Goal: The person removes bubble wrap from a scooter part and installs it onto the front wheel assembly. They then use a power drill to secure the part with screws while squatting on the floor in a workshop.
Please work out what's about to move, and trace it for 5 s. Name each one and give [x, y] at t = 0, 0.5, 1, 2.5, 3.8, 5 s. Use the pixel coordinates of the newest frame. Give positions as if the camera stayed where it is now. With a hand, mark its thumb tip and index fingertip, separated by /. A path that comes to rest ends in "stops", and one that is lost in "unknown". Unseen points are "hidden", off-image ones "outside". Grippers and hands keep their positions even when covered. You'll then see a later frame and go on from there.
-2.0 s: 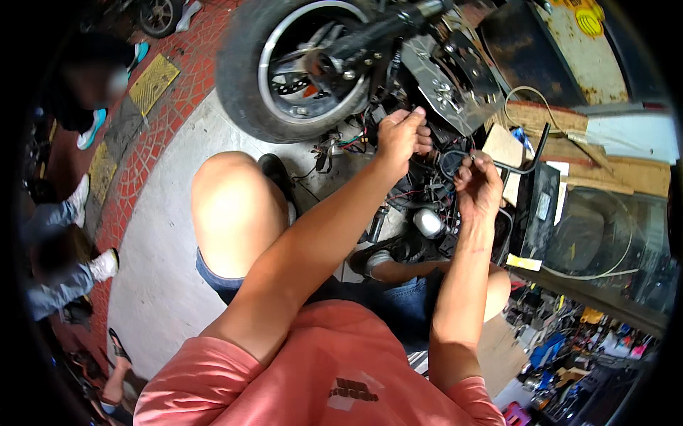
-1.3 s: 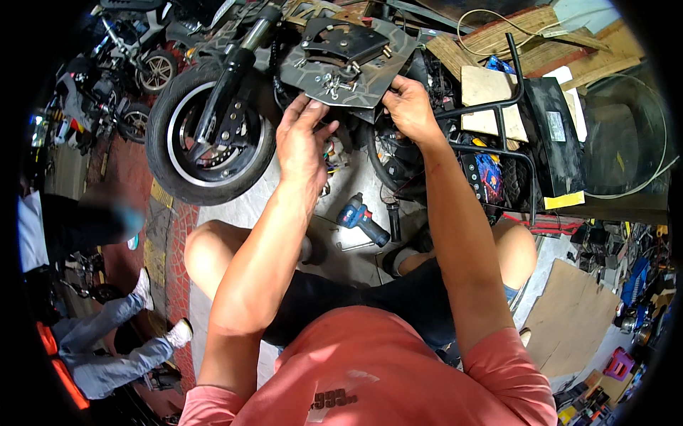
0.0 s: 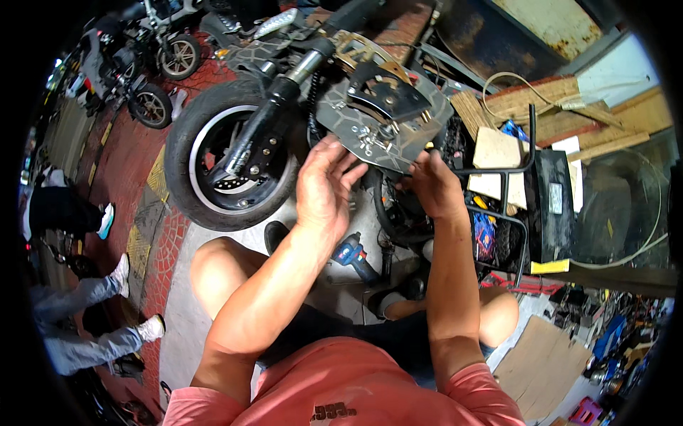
left hand: [335, 144]/[345, 135] [352, 148]/[349, 137] [359, 150]/[351, 137] [363, 143]/[363, 140] [352, 158]/[357, 152] [352, 183]/[357, 178]
right hand: [436, 155]/[407, 154] [400, 170]/[405, 163] [380, 180]/[384, 152] [377, 183]/[373, 155] [391, 171]/[390, 153] [382, 184]/[396, 164]

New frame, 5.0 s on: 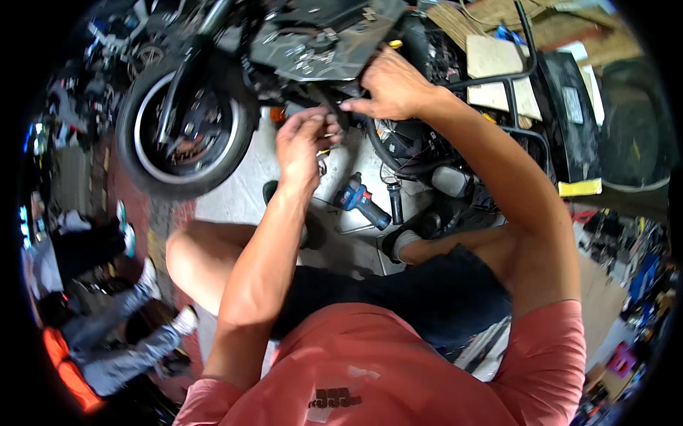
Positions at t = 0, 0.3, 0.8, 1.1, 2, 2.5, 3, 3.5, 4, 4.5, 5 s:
left hand: [318, 115]/[324, 109] [259, 94]/[261, 83] [280, 95]/[271, 83] [280, 91]/[274, 77] [280, 89]/[273, 77] [288, 90]/[276, 81] [292, 89]/[279, 79] [297, 87]/[290, 78] stops
right hand: [353, 108]/[367, 84] [394, 93]/[387, 72] [371, 91]/[369, 87] [362, 96]/[355, 91] [360, 83]/[353, 88] [363, 76]/[351, 78] [368, 69]/[359, 65] [346, 68]/[334, 64] [357, 67]/[348, 69] [362, 65]/[353, 71] [369, 99]/[351, 70]

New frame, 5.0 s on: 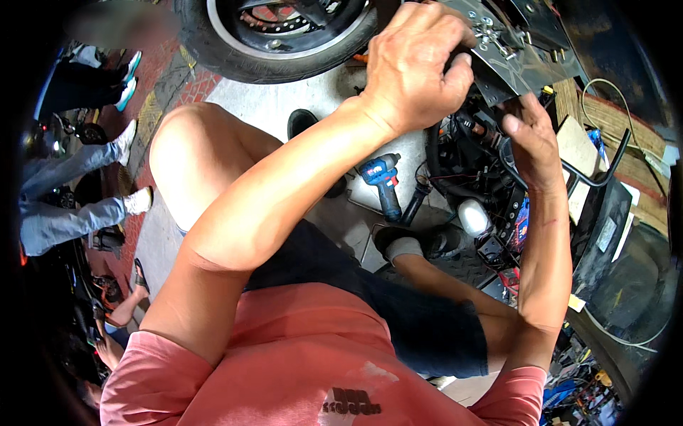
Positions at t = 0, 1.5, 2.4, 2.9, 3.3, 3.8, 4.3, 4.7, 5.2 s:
left hand: [467, 52]/[473, 38] [470, 48]/[461, 36] [468, 49]/[455, 38] [466, 50]/[453, 39] [468, 54]/[456, 43] [463, 53]/[452, 46] [464, 54]/[455, 45] [462, 50]/[451, 39] [458, 50]/[449, 43]
right hand: [512, 122]/[498, 76] [499, 96]/[497, 59] [495, 98]/[497, 64] [494, 101]/[493, 65] [490, 95]/[491, 55] [490, 94]/[492, 57] [485, 97]/[485, 63] stops

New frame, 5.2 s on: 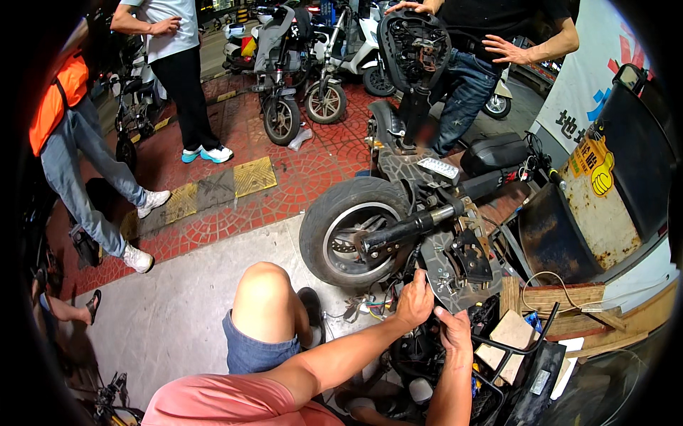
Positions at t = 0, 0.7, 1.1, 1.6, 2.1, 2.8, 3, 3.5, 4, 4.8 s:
left hand: [429, 282]/[425, 276] [430, 282]/[426, 278] [427, 280]/[424, 279] [432, 283]/[430, 275] [429, 282]/[426, 277] [432, 283]/[428, 275] [432, 283]/[429, 276] [428, 281]/[425, 283] [424, 282]/[424, 274] [409, 260]/[409, 256]
right hand: [438, 310]/[445, 288] [437, 312]/[444, 289] [437, 311]/[444, 287] [441, 312]/[449, 285] [442, 310]/[448, 287] [447, 306]/[451, 285] [448, 305]/[451, 285] [449, 306]/[452, 284] [448, 300]/[445, 287] [434, 286]/[431, 284]

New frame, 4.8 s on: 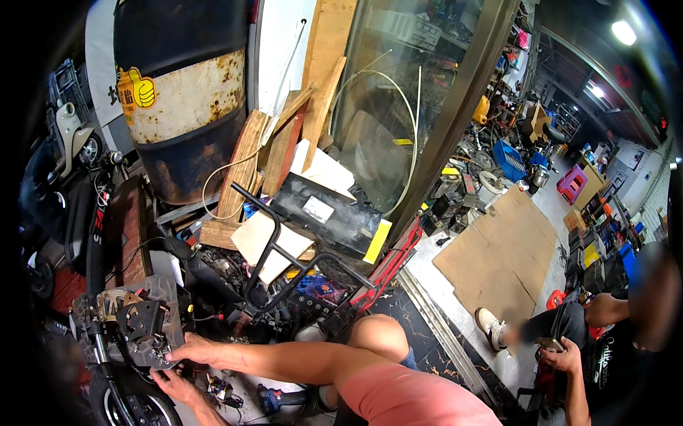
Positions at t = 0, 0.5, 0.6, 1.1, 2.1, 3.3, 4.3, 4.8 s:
right hand: [170, 357]/[175, 350] [182, 357]/[178, 359] [187, 358]/[179, 357] [187, 353]/[180, 355] [182, 353]/[177, 353] stops

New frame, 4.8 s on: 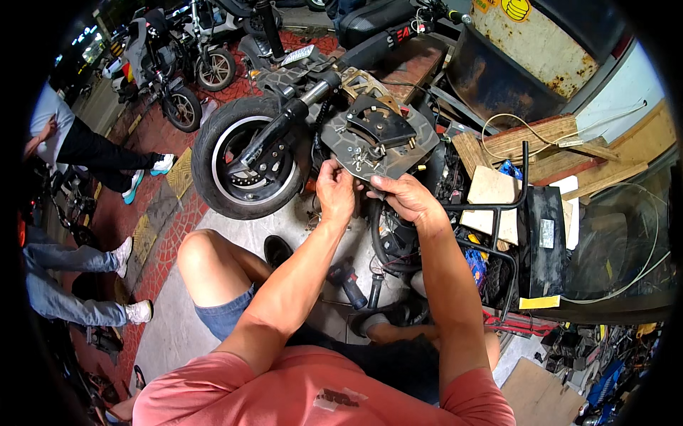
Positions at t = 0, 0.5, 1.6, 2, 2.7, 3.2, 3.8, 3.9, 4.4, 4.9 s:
thin metal hex key: hidden hidden hidden hidden hidden hidden hidden hidden [437, 173] [372, 160]
left hand: [352, 163]/[347, 160] [354, 161]/[348, 158] [356, 160]/[351, 157] [354, 158]/[351, 157] [356, 160]/[352, 160] [359, 161]/[356, 156] [363, 164]/[359, 159] [363, 166]/[359, 159] [362, 168]/[367, 177] [359, 169]/[365, 181]
right hand: [376, 180]/[365, 170] [376, 178]/[368, 169] [377, 177]/[367, 173] [377, 175]/[367, 174] [378, 175]/[371, 174] [385, 175]/[375, 170] [388, 180]/[383, 167] [388, 181]/[384, 167] [436, 172]/[435, 171] [378, 163]/[380, 155]

